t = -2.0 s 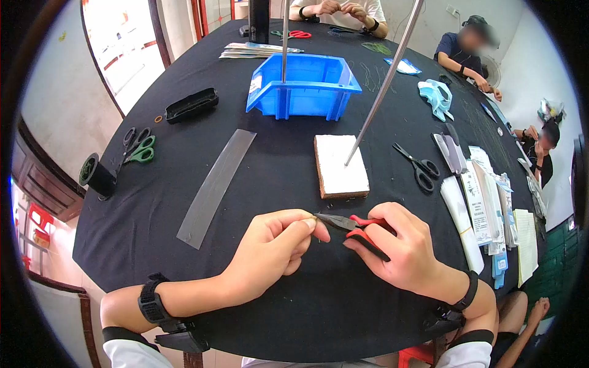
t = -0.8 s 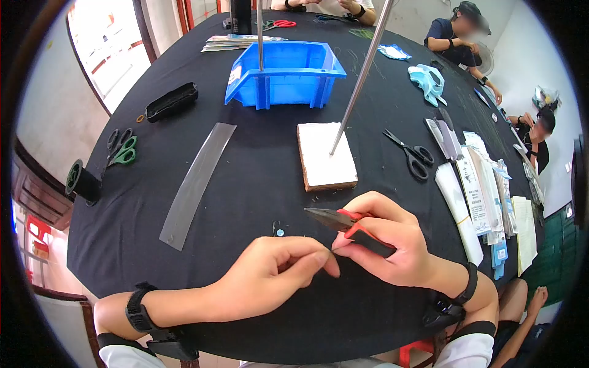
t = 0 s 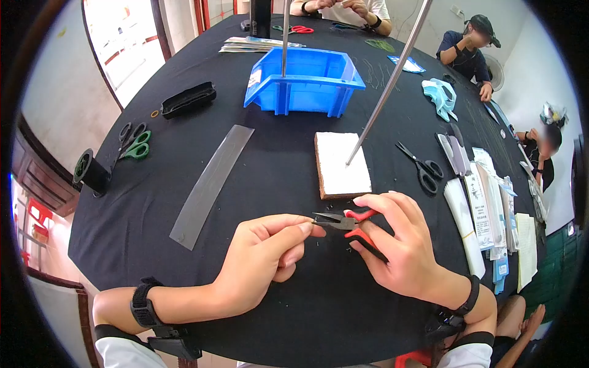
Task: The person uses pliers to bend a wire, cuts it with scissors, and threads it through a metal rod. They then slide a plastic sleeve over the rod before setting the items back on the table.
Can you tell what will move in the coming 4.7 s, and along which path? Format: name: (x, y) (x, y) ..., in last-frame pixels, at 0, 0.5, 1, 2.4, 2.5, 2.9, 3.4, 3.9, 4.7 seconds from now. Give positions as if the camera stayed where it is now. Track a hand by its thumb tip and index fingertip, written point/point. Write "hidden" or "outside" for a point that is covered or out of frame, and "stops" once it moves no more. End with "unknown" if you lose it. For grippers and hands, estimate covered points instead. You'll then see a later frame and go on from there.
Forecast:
red-handled needle-nose pliers: (354, 224) (352, 226) (355, 222) (357, 224) (357, 227) (358, 228) (389, 191) (372, 240) (356, 254)
thin green wire with hook: (314, 221) (312, 218) (312, 213) (315, 214) (315, 216) (318, 217) (331, 249) (344, 255) (317, 257)
left hand: (308, 224)/(320, 234) (307, 224)/(320, 233) (306, 218)/(319, 229) (312, 224)/(322, 232) (310, 224)/(321, 232) (311, 226)/(322, 234) (323, 253)/(329, 263) (332, 267)/(337, 267) (335, 265)/(328, 270)
right hand: (360, 246)/(361, 223) (366, 245)/(366, 231) (362, 245)/(366, 226) (364, 242)/(372, 230) (363, 245)/(372, 232) (359, 247)/(371, 236) (382, 213)/(387, 215) (355, 264)/(351, 247) (355, 264)/(361, 253)

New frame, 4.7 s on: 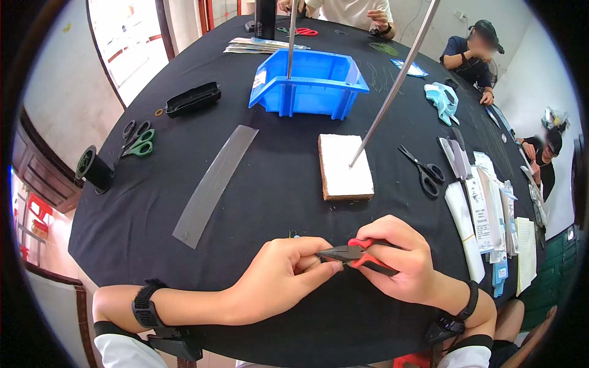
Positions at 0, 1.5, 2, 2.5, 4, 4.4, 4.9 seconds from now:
red-handled needle-nose pliers: (358, 254) (357, 252) (364, 262) (365, 268) (363, 268) (360, 263) (366, 249)
thin green wire with hook: (319, 257) (327, 225) (335, 238) (330, 244) (348, 252) (337, 248) (336, 230)
left hand: (337, 265)/(330, 270) (317, 237)/(315, 234) (330, 245)/(339, 235) (329, 248)/(338, 240) (331, 267)/(342, 244) (318, 261)/(335, 239) (322, 245)/(319, 227)
right hand: (357, 265)/(363, 253) (353, 276)/(350, 276) (370, 284)/(363, 296) (367, 288)/(367, 299) (362, 290)/(359, 284) (360, 283)/(359, 270) (366, 272)/(361, 276)

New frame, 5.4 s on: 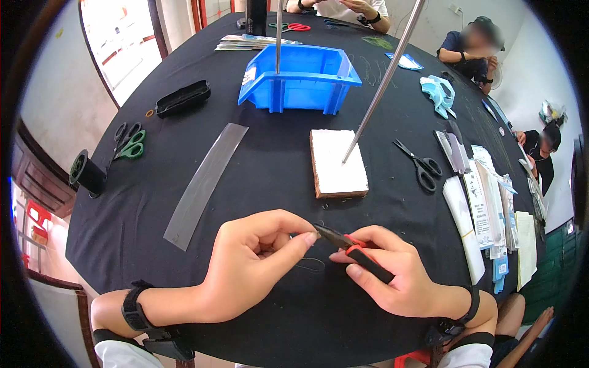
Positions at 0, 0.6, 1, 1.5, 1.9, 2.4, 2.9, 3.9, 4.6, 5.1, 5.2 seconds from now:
red-handled needle-nose pliers: (352, 247) (360, 237) (375, 239) (367, 244) (358, 237) (360, 237) (364, 248) (371, 235) (364, 242) (365, 237) (365, 237)
thin green wire with hook: (318, 230) (316, 231) (338, 255) (341, 267) (316, 228) (319, 228) (325, 236) (327, 228) (322, 232) (327, 226) (327, 226)
left hand: (309, 239)/(309, 234) (309, 232)/(313, 235) (326, 257)/(331, 262) (331, 267)/(336, 274) (305, 228)/(312, 234) (310, 235)/(315, 239) (319, 244)/(321, 245) (310, 272)/(317, 256) (317, 242)/(304, 267) (319, 233)/(333, 252) (321, 236)/(334, 256)
right hand: (347, 274)/(347, 256) (359, 258)/(364, 240) (361, 261)/(359, 243) (350, 275)/(351, 254) (362, 257)/(362, 232) (367, 256)/(367, 236) (353, 269)/(372, 256) (359, 256)/(369, 246) (356, 261)/(368, 251) (355, 258)/(366, 248) (356, 258)/(364, 248)

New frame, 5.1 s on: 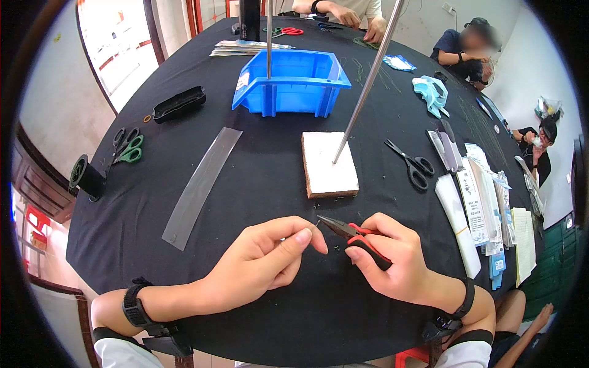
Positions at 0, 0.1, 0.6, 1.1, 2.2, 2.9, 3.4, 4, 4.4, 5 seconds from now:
red-handled needle-nose pliers: (355, 235) (355, 234) (353, 240) (360, 211) (368, 224) (361, 227) (341, 250) (338, 245) (341, 263) (363, 223)
thin green wire with hook: (317, 224) (317, 224) (313, 227) (301, 191) (337, 225) (338, 262) (314, 205) (309, 193) (315, 194) (331, 247)
left hand: (308, 230)/(323, 249) (310, 232)/(324, 253) (310, 234)/(319, 258) (287, 191)/(300, 212) (334, 235)/(338, 259) (333, 270)/(336, 276) (300, 216)/(332, 230) (298, 207)/(334, 214) (306, 212)/(339, 214) (323, 253)/(338, 260)
right hand: (346, 255)/(356, 245) (347, 255)/(355, 245) (345, 260)/(357, 249) (340, 246)/(329, 232) (352, 260)/(342, 249) (351, 261)/(343, 252) (327, 285)/(306, 275) (314, 279)/(308, 269) (309, 285)/(305, 280) (350, 259)/(344, 246)

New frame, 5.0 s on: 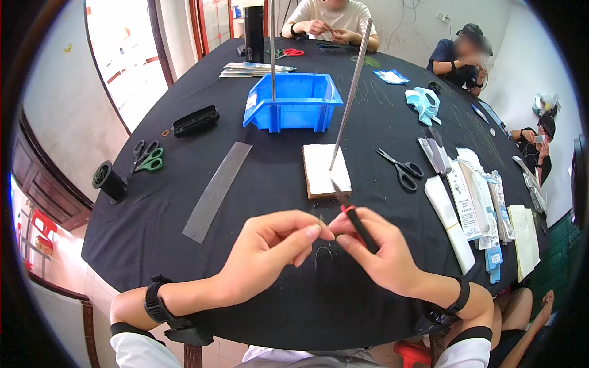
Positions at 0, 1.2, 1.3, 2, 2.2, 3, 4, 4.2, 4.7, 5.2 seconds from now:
red-handled needle-nose pliers: (350, 212) (341, 224) (341, 225) (343, 227) (343, 227) (341, 225) (345, 235) (345, 236) (355, 214) (350, 234)
thin green wire with hook: (322, 225) (305, 221) (304, 221) (306, 215) (306, 215) hidden (310, 227) (310, 229) (319, 241) (333, 259)
left hand: (315, 229)/(328, 238) (295, 218)/(306, 226) stops
right hand: (340, 241)/(336, 231) (346, 247)/(345, 227) (347, 246)/(347, 226) (350, 248)/(352, 233) (351, 248)/(353, 232) (352, 246)/(348, 220) (338, 252)/(351, 246) (338, 252)/(354, 248) (355, 226)/(360, 225) (341, 262)/(335, 249)

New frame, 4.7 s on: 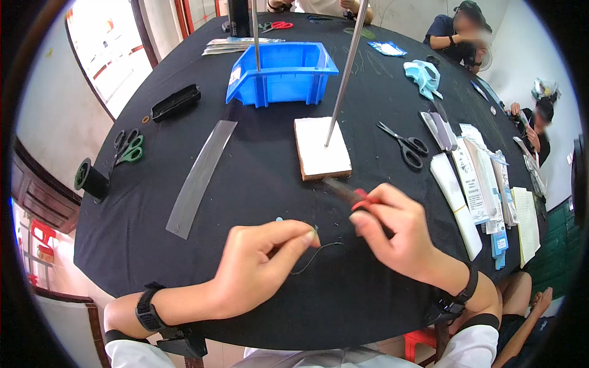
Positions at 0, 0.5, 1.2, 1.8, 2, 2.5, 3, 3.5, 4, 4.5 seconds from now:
red-handled needle-nose pliers: (358, 200) (353, 225) (361, 236) (352, 226) (345, 238) (343, 241) (343, 239) (343, 242) (339, 253) (338, 237)
thin green wire with hook: (317, 235) (335, 255) (333, 255) (301, 209) (307, 211) (310, 214) (310, 214) (308, 216) stops
left hand: (306, 237)/(310, 243) (326, 259)/(330, 265) (322, 261)/(325, 261) (292, 218)/(293, 216) (293, 220)/(294, 216) (297, 227)/(296, 223) (299, 226)/(298, 220) (296, 231)/(297, 222) (294, 240)/(302, 233) (299, 222)/(301, 222)
right hand: (359, 214)/(364, 211) (343, 258)/(336, 243) (346, 257)/(345, 246) (344, 248)/(343, 228) (337, 262)/(330, 242) (335, 266)/(337, 254) (341, 258)/(343, 248) (339, 269)/(338, 260) (338, 279)/(341, 273) (339, 265)/(341, 262)

